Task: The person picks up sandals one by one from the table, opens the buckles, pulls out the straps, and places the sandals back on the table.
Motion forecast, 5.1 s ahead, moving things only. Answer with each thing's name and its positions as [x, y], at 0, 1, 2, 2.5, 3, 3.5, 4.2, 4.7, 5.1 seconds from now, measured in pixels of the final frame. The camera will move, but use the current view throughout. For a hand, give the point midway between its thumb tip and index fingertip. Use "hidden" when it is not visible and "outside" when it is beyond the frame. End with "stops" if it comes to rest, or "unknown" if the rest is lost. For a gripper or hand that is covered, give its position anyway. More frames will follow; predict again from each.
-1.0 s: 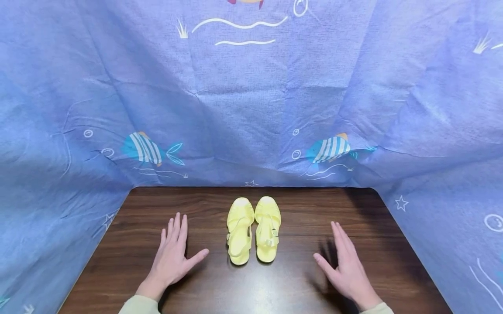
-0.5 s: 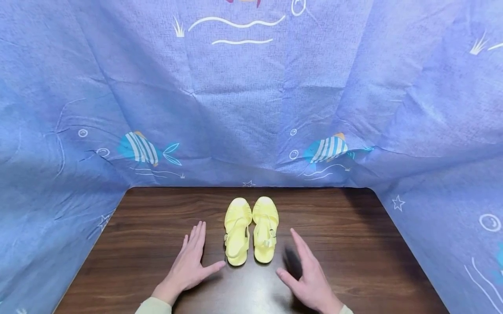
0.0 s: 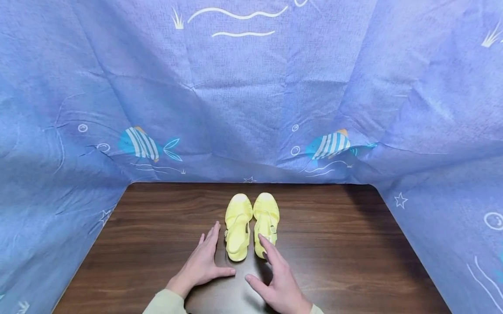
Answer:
yellow sandal: [238, 227] [238, 227] [236, 237] [235, 249] [236, 263] [235, 272] stops
left hand: [226, 248] [230, 247] [227, 257] [228, 277] [230, 290] [230, 307] [229, 300] [220, 289] [225, 285]
right hand: [253, 257] [242, 251] [241, 260] [234, 273] [237, 293] [238, 304] [239, 301] [246, 292] [250, 273]

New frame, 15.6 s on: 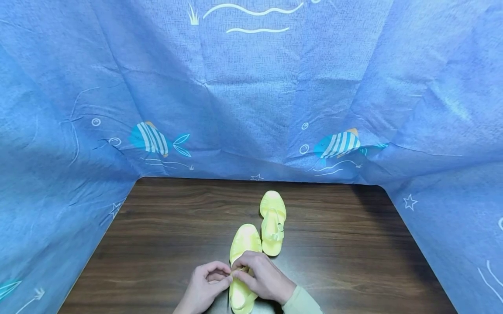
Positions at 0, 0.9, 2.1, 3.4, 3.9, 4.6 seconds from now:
left hand: [231, 279] [232, 280] [232, 279] [230, 278] [227, 277] [233, 291]
right hand: [231, 277] [232, 275] [232, 273] [233, 278] [241, 269] [252, 289]

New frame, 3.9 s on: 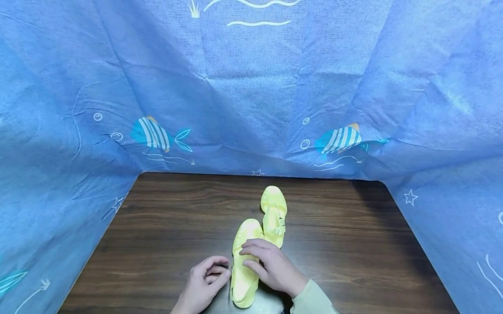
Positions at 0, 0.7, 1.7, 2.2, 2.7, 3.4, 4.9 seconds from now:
yellow sandal: [246, 263] [246, 263] [239, 249] [236, 230] [236, 218] stops
left hand: [228, 270] [234, 284] [232, 275] [230, 252] [231, 236] [224, 240] [266, 241]
right hand: [241, 262] [253, 282] [243, 269] [240, 248] [237, 236] [242, 240] [288, 238]

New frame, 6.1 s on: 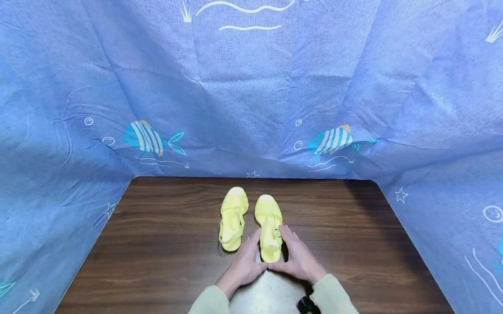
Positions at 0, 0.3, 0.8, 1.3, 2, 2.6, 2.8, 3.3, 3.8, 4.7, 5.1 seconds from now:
yellow sandal: [270, 228] [268, 237] [266, 248] stops
left hand: [267, 248] [266, 259] [262, 272] [258, 274] [264, 258] [272, 252] [270, 252] [273, 259] [274, 262] [274, 266] [273, 267]
right hand: [274, 247] [273, 258] [271, 270] [270, 272] [281, 259] [273, 264] [272, 263] [274, 263] [277, 269] stops

